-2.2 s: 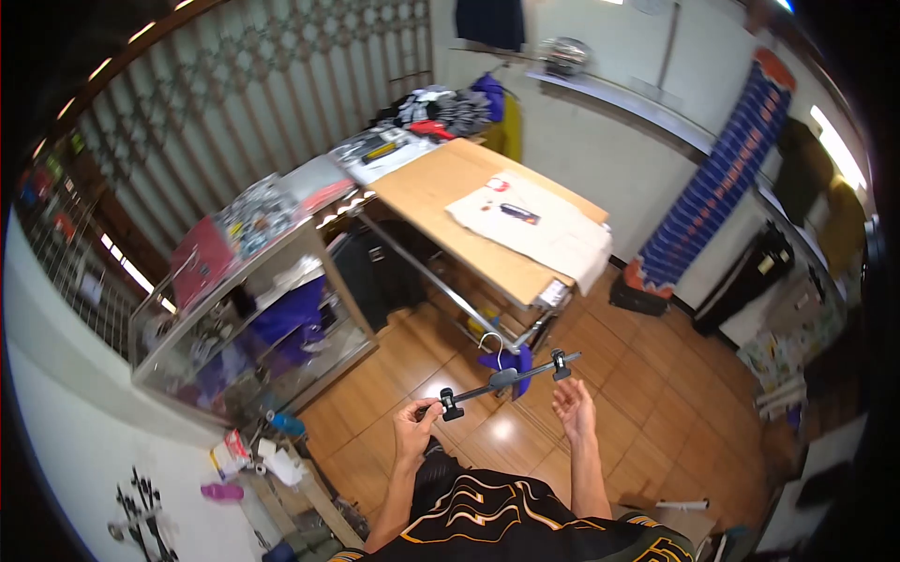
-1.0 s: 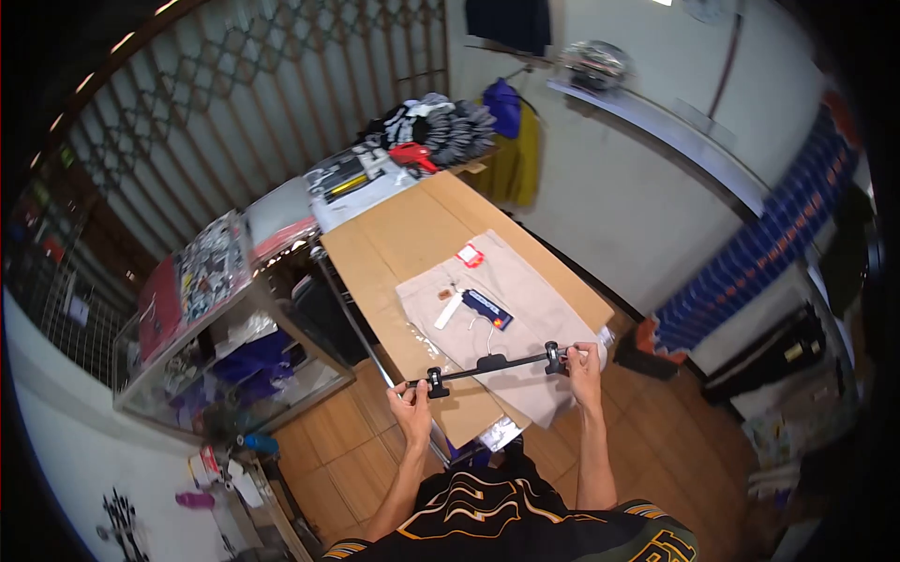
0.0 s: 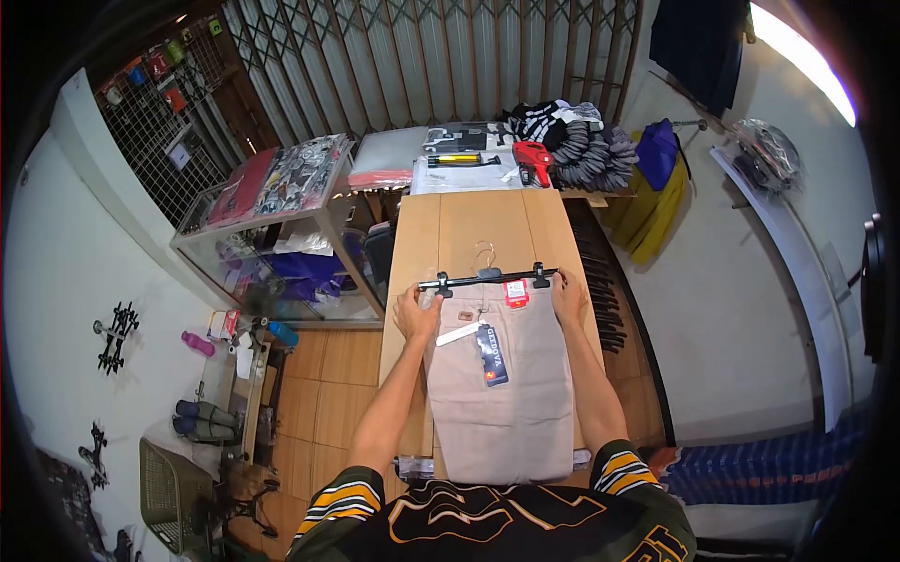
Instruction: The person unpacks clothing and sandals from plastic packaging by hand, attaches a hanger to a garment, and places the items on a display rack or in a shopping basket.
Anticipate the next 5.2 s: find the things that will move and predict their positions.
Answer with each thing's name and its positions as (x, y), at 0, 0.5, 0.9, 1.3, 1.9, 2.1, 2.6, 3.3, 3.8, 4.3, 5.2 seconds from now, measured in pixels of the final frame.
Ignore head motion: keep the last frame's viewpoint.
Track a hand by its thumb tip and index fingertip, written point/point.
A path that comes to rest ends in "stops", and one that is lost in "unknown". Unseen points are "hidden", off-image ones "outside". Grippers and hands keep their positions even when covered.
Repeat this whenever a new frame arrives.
left hand: (439, 299)/(418, 286) (441, 296)/(418, 282) (438, 298)/(422, 290) (436, 285)/(429, 283) (429, 281)/(426, 286) (431, 284)/(428, 287) (433, 293)/(419, 283) (544, 247)/(529, 255) (546, 226)/(528, 245) (547, 228)/(531, 246) (515, 298)/(504, 281)
right hand: (558, 274)/(561, 270) (517, 258)/(525, 246) (443, 280)/(447, 264) (441, 260)/(441, 260) (441, 262)/(442, 263) (443, 268)/(442, 264) (545, 289)/(563, 274) (548, 280)/(549, 277) (555, 279)/(553, 280) (555, 279)/(552, 281) (545, 282)/(550, 281)

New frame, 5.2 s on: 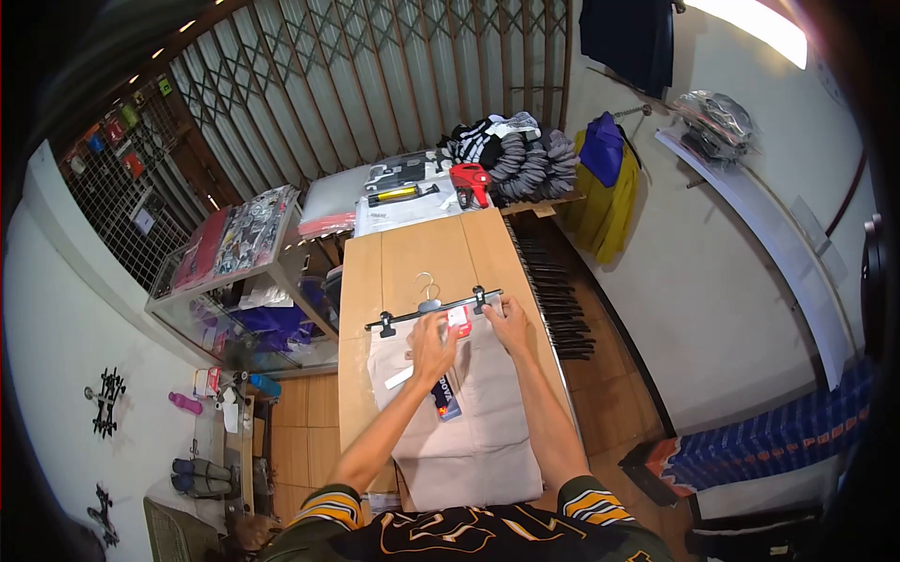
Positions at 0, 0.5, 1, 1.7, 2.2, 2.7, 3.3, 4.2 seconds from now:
black clip hanger: (430, 308) (434, 307) (462, 402) outside hidden hidden hidden hidden
beige shorts with tags: (457, 410) (457, 407) (462, 461) outside outside hidden hidden hidden
left hand: (454, 328)/(442, 313) (373, 338)/(371, 339) (380, 420)/(384, 418) outside outside unknown
right hand: (490, 305)/(496, 303) (496, 314)/(495, 309) (541, 419)/(545, 404) outside unknown

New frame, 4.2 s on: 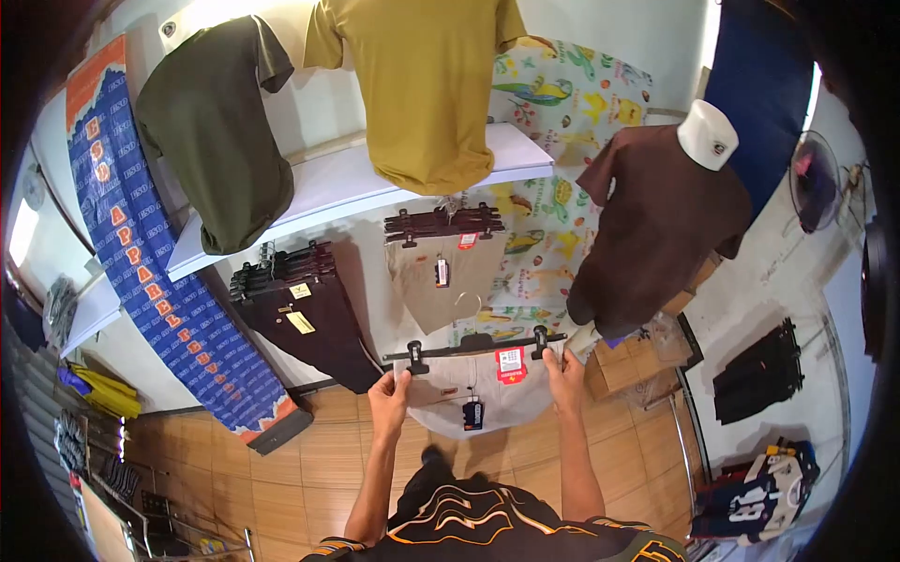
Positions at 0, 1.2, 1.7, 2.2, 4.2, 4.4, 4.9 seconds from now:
black clip hanger: (477, 346) (446, 239) (446, 239) (446, 239) hidden hidden hidden
beige shorts with tags: (475, 391) (457, 301) (443, 280) (443, 280) hidden hidden hidden
left hand: (406, 371)/(411, 374) (411, 290)/(398, 289) (447, 472)/(443, 476) (388, 455)/(388, 459) outside outside unknown
right hand: (545, 351)/(546, 355) (506, 275)/(509, 276) (531, 396)/(534, 399) (481, 365)/(480, 366) outside outside outside

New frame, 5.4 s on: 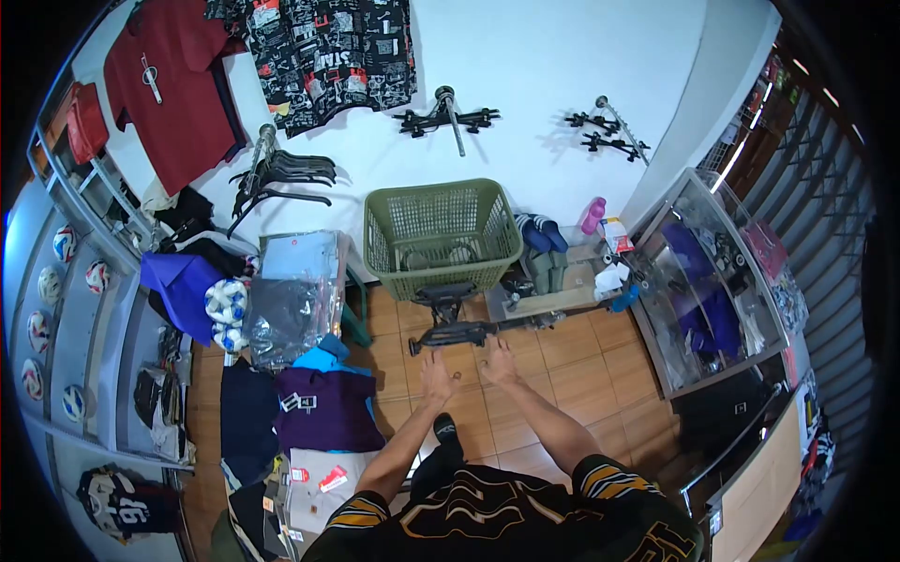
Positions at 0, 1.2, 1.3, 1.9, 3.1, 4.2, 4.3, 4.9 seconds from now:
green shopping basket trolley: (442, 237) (443, 278) (446, 292) (477, 374) (556, 539) outside outside outside
left hand: (458, 375)/(440, 347) (465, 422)/(459, 407) (475, 440)/(469, 425) (517, 535)/(517, 520) outside outside outside outside
right hand: (484, 358)/(490, 334) (497, 413)/(494, 394) (507, 430)/(504, 409) (550, 519)/(548, 506) outside outside outside outside

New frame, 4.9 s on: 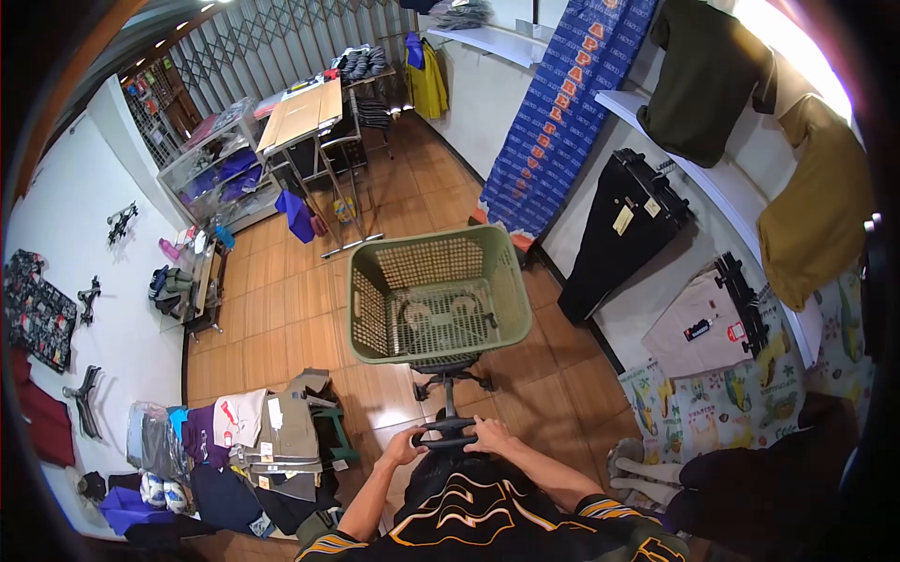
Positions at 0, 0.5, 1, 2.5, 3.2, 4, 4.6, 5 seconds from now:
green shopping basket trolley: (437, 296) (464, 313) (499, 292) (554, 226) (549, 231) (561, 228) stops
left hand: (428, 450)/(426, 430) (378, 447)/(378, 431) (384, 389)/(388, 374) (472, 289)/(473, 281) (466, 298)/(472, 289) (395, 300)/(392, 298) (334, 286)/(336, 290) (371, 221)/(372, 225)
right hand: (466, 450)/(475, 429) (415, 469)/(431, 455) (409, 419)/(429, 409) (498, 306)/(509, 299) (494, 320)/(511, 309) (448, 265)/(459, 258) (439, 259)/(442, 259) (443, 248)/(445, 251)

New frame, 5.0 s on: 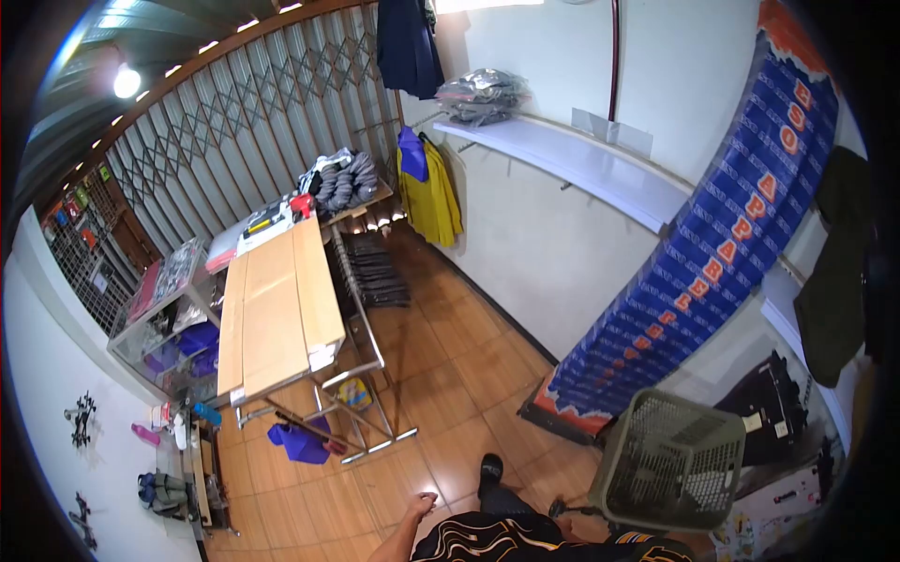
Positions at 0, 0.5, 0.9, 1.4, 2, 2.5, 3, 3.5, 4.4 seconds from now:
blue sandals in clear plastic bag: (481, 84) (481, 84) (481, 84) (481, 84) (481, 88) (485, 90) (470, 85) (388, 183) (319, 345)
left hand: (436, 494)/(436, 495) (446, 378)/(444, 377) (445, 245)/(444, 244) (453, 128)/(450, 121) (462, 69)/(452, 69) (470, 75)/(461, 74) (450, 77)/(444, 75) (386, 188)/(375, 185) (324, 358)/(312, 362)
right hand: (542, 508)/(544, 510) (528, 360)/(528, 360) (492, 242)/(492, 244) (491, 121)/(494, 118) (494, 77)/(512, 79) (492, 80)/(512, 78) (481, 79)/(497, 73) (412, 169)/(410, 157) (334, 316)/(324, 310)

